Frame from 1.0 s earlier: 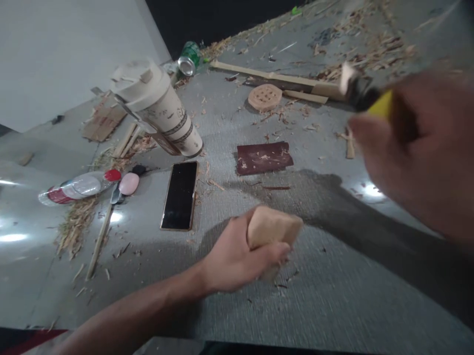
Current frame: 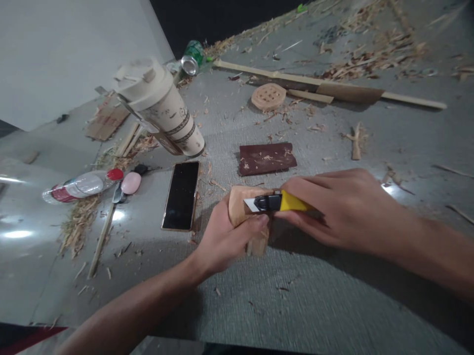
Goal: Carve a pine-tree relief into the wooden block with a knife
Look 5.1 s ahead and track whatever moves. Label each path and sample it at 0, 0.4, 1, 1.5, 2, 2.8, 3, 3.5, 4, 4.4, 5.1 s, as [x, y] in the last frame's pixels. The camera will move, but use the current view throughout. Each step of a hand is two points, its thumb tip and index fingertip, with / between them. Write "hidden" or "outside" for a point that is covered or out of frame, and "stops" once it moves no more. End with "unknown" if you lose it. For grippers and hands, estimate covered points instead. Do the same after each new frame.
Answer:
wooden block: [250, 216] [254, 213] [248, 213] [250, 216] [249, 214] [260, 222] [254, 219] [251, 219] [252, 216] [250, 215] [249, 211]
yellow and black utility knife: [285, 202] [292, 181] [283, 200] [284, 201] [284, 199] [305, 175] [292, 195] [288, 204] [286, 198] [284, 196] [333, 144]
left hand: [275, 218]/[262, 203] [282, 226]/[269, 212] [274, 219]/[267, 197] [277, 225]/[263, 202] [275, 219]/[263, 203] [285, 227]/[269, 213] [282, 223]/[263, 209] [279, 221]/[263, 202] [274, 216]/[256, 196] [269, 213]/[255, 193] [270, 212]/[249, 195]
right hand: [280, 211]/[298, 209] [293, 174]/[316, 183] [276, 210]/[296, 207] [277, 211]/[295, 209] [276, 205]/[295, 204] [291, 186]/[309, 185] [285, 208]/[295, 199] [280, 214]/[297, 210] [280, 205]/[296, 201] [276, 200]/[294, 199] [306, 154]/[342, 164]

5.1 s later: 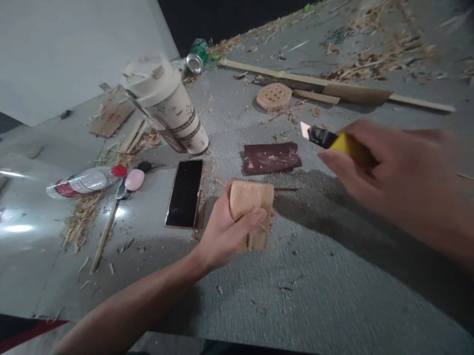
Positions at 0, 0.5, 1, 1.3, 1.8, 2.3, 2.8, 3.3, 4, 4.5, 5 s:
yellow and black utility knife: [339, 145] [288, 201] [286, 205] [286, 204] [284, 204] [282, 203] stops
left hand: [274, 211]/[253, 195] [276, 216]/[256, 194] [278, 225]/[259, 189] [276, 224]/[259, 192] [275, 219]/[261, 192] [275, 213]/[264, 199] [274, 213]/[261, 197] [273, 212]/[262, 197] [274, 210]/[263, 197] [278, 210]/[265, 203] [274, 206]/[264, 201]
right hand: [312, 154]/[348, 165] [281, 212]/[299, 208] [280, 215]/[293, 211] [280, 214]/[293, 210] [283, 212]/[293, 210] [282, 209]/[293, 209] [279, 209]/[290, 212] [279, 209]/[290, 212] [276, 211]/[288, 213] stops

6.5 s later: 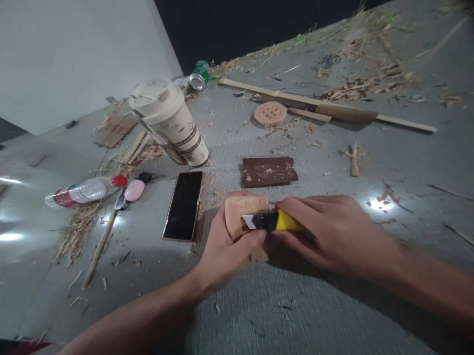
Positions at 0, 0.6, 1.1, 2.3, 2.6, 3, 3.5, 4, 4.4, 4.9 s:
left hand: [273, 233]/[254, 203] [273, 229]/[262, 210] [269, 219]/[263, 217] [278, 231]/[271, 221] [277, 225]/[266, 220] [277, 228]/[263, 223] [274, 229]/[265, 222] [278, 238]/[263, 218] [280, 241]/[266, 217] [277, 234]/[261, 207]
right hand: [275, 228]/[289, 226] [276, 225]/[291, 230] [271, 223]/[290, 225] [279, 223]/[294, 226] [274, 225]/[291, 228] [271, 225]/[288, 229] [270, 230]/[284, 229] [270, 233]/[287, 234] [270, 238]/[285, 237] [275, 226]/[289, 228]

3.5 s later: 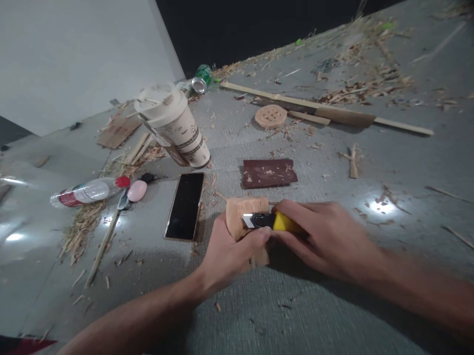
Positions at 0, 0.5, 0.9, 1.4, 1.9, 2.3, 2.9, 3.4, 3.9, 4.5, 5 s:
left hand: [275, 229]/[266, 222] [278, 238]/[264, 219] [281, 241]/[266, 218] [277, 234]/[262, 207] [277, 234]/[260, 206] [278, 237]/[261, 208] [278, 238]/[261, 207] [280, 238]/[264, 210] [274, 226]/[260, 211] [270, 222]/[260, 209] [271, 220]/[259, 206]

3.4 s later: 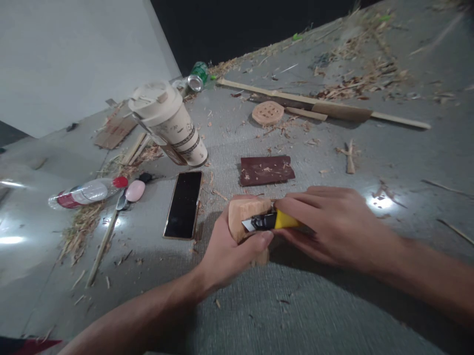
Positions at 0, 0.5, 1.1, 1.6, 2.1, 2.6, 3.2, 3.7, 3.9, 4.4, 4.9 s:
yellow and black utility knife: [280, 220] [278, 217] [275, 217] [274, 216] [281, 208] [277, 207] [275, 210] [272, 212] [271, 212] [276, 205] [273, 210]
left hand: [276, 235]/[261, 207] [271, 222]/[258, 208] [267, 219]/[257, 206] [268, 217]/[256, 204] [282, 241]/[257, 207] [276, 232]/[253, 204] [277, 232]/[253, 205] [273, 226]/[249, 202] [270, 224]/[248, 200] [279, 230]/[250, 206] [272, 223]/[247, 206]
right hand: [274, 225]/[288, 224] [272, 223]/[288, 224] [267, 225]/[283, 226] [264, 225]/[278, 224] [274, 216]/[286, 210] [279, 213]/[283, 214] [279, 215]/[283, 216] [273, 217]/[282, 219] [270, 220]/[281, 221] [276, 210]/[282, 212] [271, 216]/[282, 217]

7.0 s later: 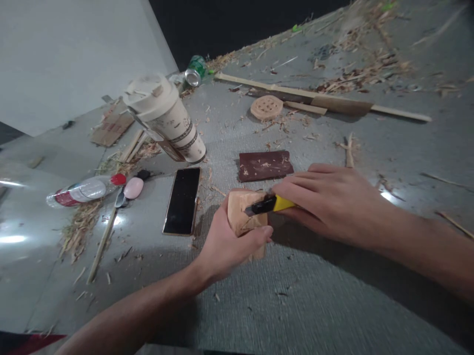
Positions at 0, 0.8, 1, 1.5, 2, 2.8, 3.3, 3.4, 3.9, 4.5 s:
left hand: [279, 235]/[254, 204] [277, 224]/[254, 205] [268, 211]/[251, 202] [270, 221]/[252, 204] [272, 222]/[253, 207] [278, 220]/[260, 205] [278, 221]/[257, 203] [279, 221]/[261, 209] [271, 219]/[258, 210] [269, 219]/[263, 208]
right hand: [279, 205]/[281, 203] [275, 211]/[284, 210] [271, 208]/[282, 209] [272, 221]/[289, 214] [275, 218]/[289, 215] [278, 208]/[293, 208] [279, 205]/[298, 209] [281, 205]/[298, 209] [279, 205]/[296, 209] [277, 213]/[292, 211]

